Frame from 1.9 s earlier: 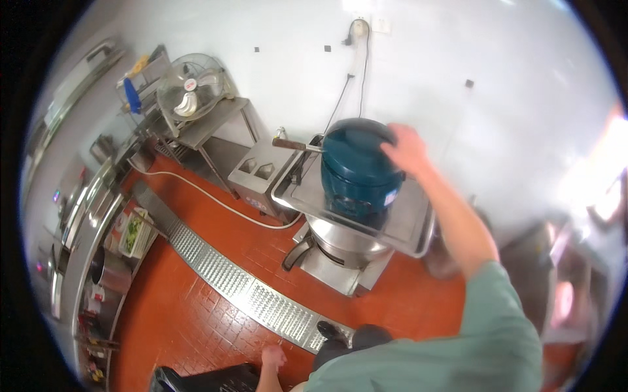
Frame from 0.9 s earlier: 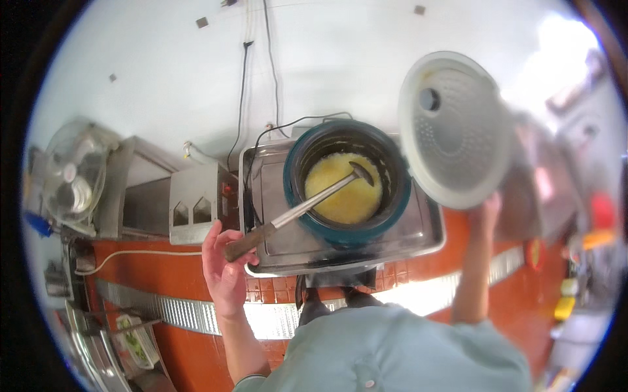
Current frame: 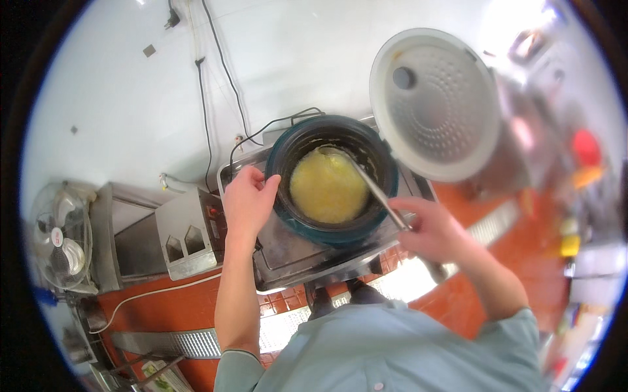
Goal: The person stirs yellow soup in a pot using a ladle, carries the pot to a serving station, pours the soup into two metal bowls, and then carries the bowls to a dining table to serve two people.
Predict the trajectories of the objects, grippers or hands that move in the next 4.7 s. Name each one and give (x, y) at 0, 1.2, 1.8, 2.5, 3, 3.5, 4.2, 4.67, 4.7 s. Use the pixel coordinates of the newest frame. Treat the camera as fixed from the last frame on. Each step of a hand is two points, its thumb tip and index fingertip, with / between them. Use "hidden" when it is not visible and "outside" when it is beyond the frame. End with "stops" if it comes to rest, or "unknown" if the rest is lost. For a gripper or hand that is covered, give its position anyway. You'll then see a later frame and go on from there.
black and copper inner pot: (331, 176) (329, 173) (319, 160) (215, 268) (221, 372) outside outside outside outside
metal ladle with wooden handle: (378, 193) (395, 190) (389, 185) (295, 263) (259, 359) outside outside outside outside
left hand: (273, 177)/(258, 175) (278, 162)/(271, 165) (262, 153)/(248, 154) (178, 311)/(178, 328) outside outside outside outside outside
right hand: (405, 239)/(392, 212) (424, 229)/(413, 199) (435, 240)/(424, 205) (384, 269)/(347, 257) (311, 349)/(280, 351) outside outside outside outside

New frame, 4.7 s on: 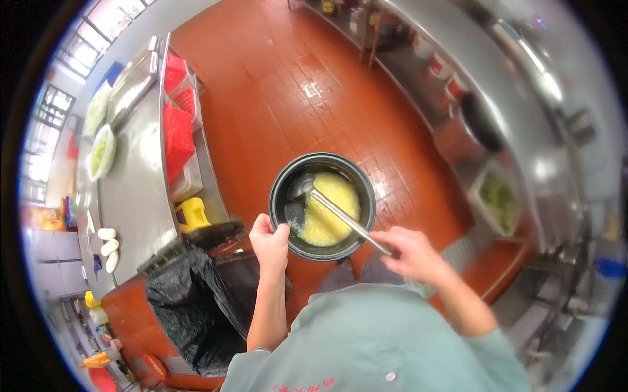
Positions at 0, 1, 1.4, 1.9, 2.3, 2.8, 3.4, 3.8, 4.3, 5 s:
black and copper inner pot: (322, 206) (258, 47) (251, 13) (233, 1) outside outside outside outside outside outside
metal ladle with wooden handle: (345, 218) (265, 29) outside outside outside outside outside outside outside outside
left hand: (283, 221)/(273, 229) (233, 54)/(227, 55) (231, 15)/(232, 17) (221, 4)/(222, 7) outside outside outside outside outside outside
right hand: (387, 254)/(374, 231) (281, 39)/(284, 44) (268, 8)/(270, 10) outside outside outside outside outside outside outside

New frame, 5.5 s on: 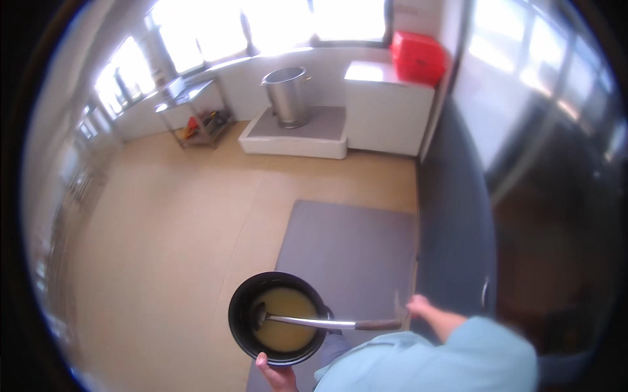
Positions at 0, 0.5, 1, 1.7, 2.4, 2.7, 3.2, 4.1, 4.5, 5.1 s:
black and copper inner pot: (279, 318) (324, 179) (349, 118) (357, 86) (358, 85) (367, 63) stops
metal ladle with wooden handle: (326, 323) (373, 157) (385, 94) (381, 70) (379, 61) stops
red slotted plastic basket cover: (419, 56) (419, 56) (419, 56) (419, 56) (418, 57) (419, 47) (422, 49) (422, 55) (423, 68) (425, 68)
small metal bowl: hidden hidden hidden hidden hidden hidden hidden (408, 69) (386, 77) (373, 87)
left hand: (257, 353)/(265, 335) (298, 183)/(310, 181) (333, 112)/(341, 116) (347, 79)/(352, 85) (346, 74)/(346, 84) (369, 56)/(369, 55) (416, 72)/(417, 69) (399, 68)/(400, 68) (377, 78)/(377, 79) (364, 89)/(364, 91)
right hand: (408, 304)/(409, 305) (405, 299)/(407, 302) (433, 164)/(432, 165) (434, 85)/(432, 88) (435, 77)/(433, 81) (437, 54)/(435, 56) (429, 52)/(426, 54) (430, 56)/(427, 58) (430, 81)/(428, 85) (385, 87)/(384, 91)

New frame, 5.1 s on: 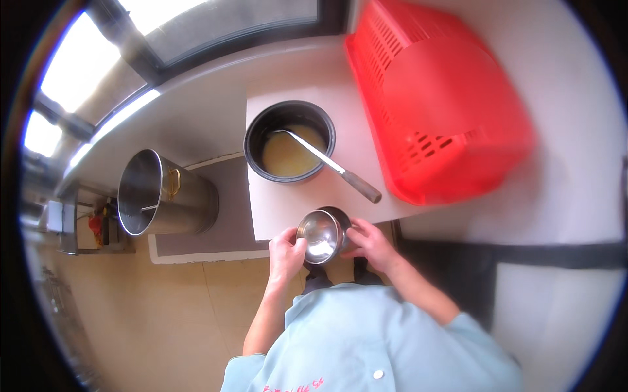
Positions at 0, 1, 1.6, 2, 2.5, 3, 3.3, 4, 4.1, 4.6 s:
black and copper inner pot: (289, 141) (289, 141) (291, 137) (284, 126) (267, 129) (281, 166) (292, 171) (310, 157) (307, 154) (298, 142)
metal ladle with wooden handle: (329, 162) (329, 162) (320, 154) (308, 151) (328, 154) (343, 220) (336, 256) (346, 269) (350, 270) (357, 274)
small metal bowl: (319, 237) (285, 214) stops
small metal bowl: (337, 227) (334, 210) stops
left hand: (299, 236)/(299, 228) (246, 209)/(245, 208) (263, 150)/(271, 161) (265, 152)/(276, 154) (243, 164)/(245, 149) (249, 192)/(247, 170) (262, 190)/(259, 159) (284, 171)/(280, 152) (280, 167)/(275, 140) (275, 157)/(269, 138)
right hand: (350, 226)/(344, 218) (370, 205)/(365, 206) (351, 196)/(355, 185) (342, 197)/(346, 177) (362, 218)/(365, 201) (374, 267)/(375, 243) (369, 286)/(359, 271) (385, 312)/(376, 293) (388, 314)/(379, 296) (384, 316)/(380, 298)

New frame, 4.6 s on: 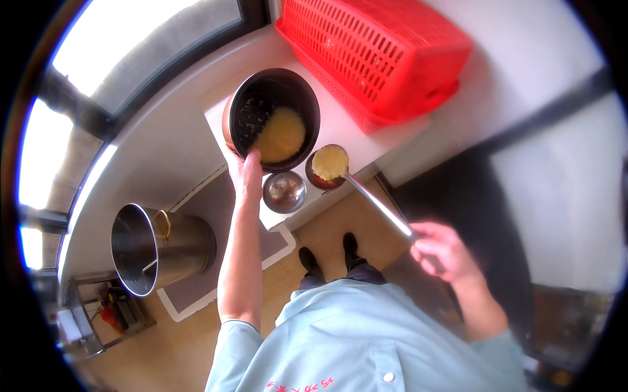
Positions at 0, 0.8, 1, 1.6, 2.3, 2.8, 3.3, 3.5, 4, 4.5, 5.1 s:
black and copper inner pot: (272, 120) (286, 121) (290, 124) (294, 124) (279, 118) (280, 119) (298, 125) (299, 125) (278, 117) (263, 132) (266, 151)
metal ladle with wooden handle: (380, 206) (359, 174) (352, 167) (368, 191) (375, 206) (379, 200) (359, 179) (365, 184) (386, 200) (374, 202) (331, 180)
left hand: (253, 149)/(240, 135) (262, 152)/(253, 133) (266, 154)/(258, 134) (269, 152)/(260, 135) (256, 147)/(245, 132) (255, 147)/(245, 131) (270, 153)/(261, 131) (271, 153)/(261, 133) (255, 146)/(244, 126) (237, 168)/(226, 142) (234, 189)/(212, 160)
right hand: (420, 240)/(408, 227) (386, 232)/(388, 207) (377, 221)/(380, 195) (417, 226)/(400, 217) (406, 254)/(402, 234) (409, 263)/(410, 240) (383, 222)/(381, 199) (401, 223)/(389, 209) (432, 250)/(420, 231) (404, 254)/(404, 231) (371, 235)/(366, 208)

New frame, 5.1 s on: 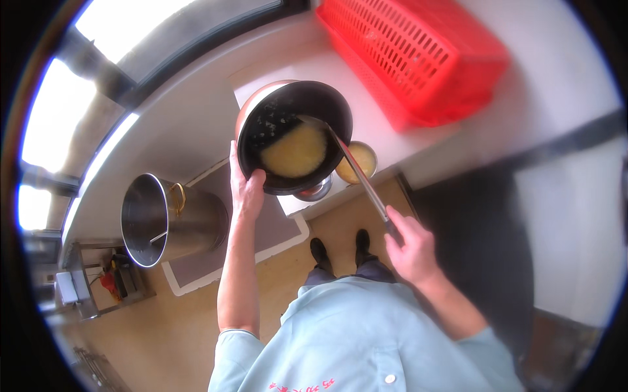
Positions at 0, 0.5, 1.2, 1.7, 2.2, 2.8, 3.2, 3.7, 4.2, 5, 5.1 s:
black and copper inner pot: (294, 136) (299, 138) (301, 135) (300, 134) (298, 134) (297, 131) (299, 131) (297, 129) (296, 126) (303, 122) (305, 120)
metal ladle with wooden handle: (359, 173) (358, 191) (365, 202) (365, 188) (355, 198) (369, 208) (359, 190) (368, 214) (362, 189) (356, 199) (361, 196)
left hand: (257, 170)/(238, 138) (265, 174)/(238, 137) (266, 175)/(240, 133) (263, 174)/(237, 131) (261, 174)/(235, 132) (259, 172)/(232, 129) (262, 172)/(235, 130) (261, 169)/(233, 128) (258, 167)/(231, 125) (268, 152)/(240, 120) (270, 148)/(243, 117)
right hand: (391, 235)/(390, 207) (387, 243)/(383, 218) (402, 259)/(396, 232) (401, 247)/(398, 219) (391, 254)/(384, 227) (408, 265)/(407, 237) (389, 251)/(391, 224) (403, 270)/(403, 243) (393, 256)/(394, 229) (394, 246)/(383, 226) (403, 248)/(391, 227)

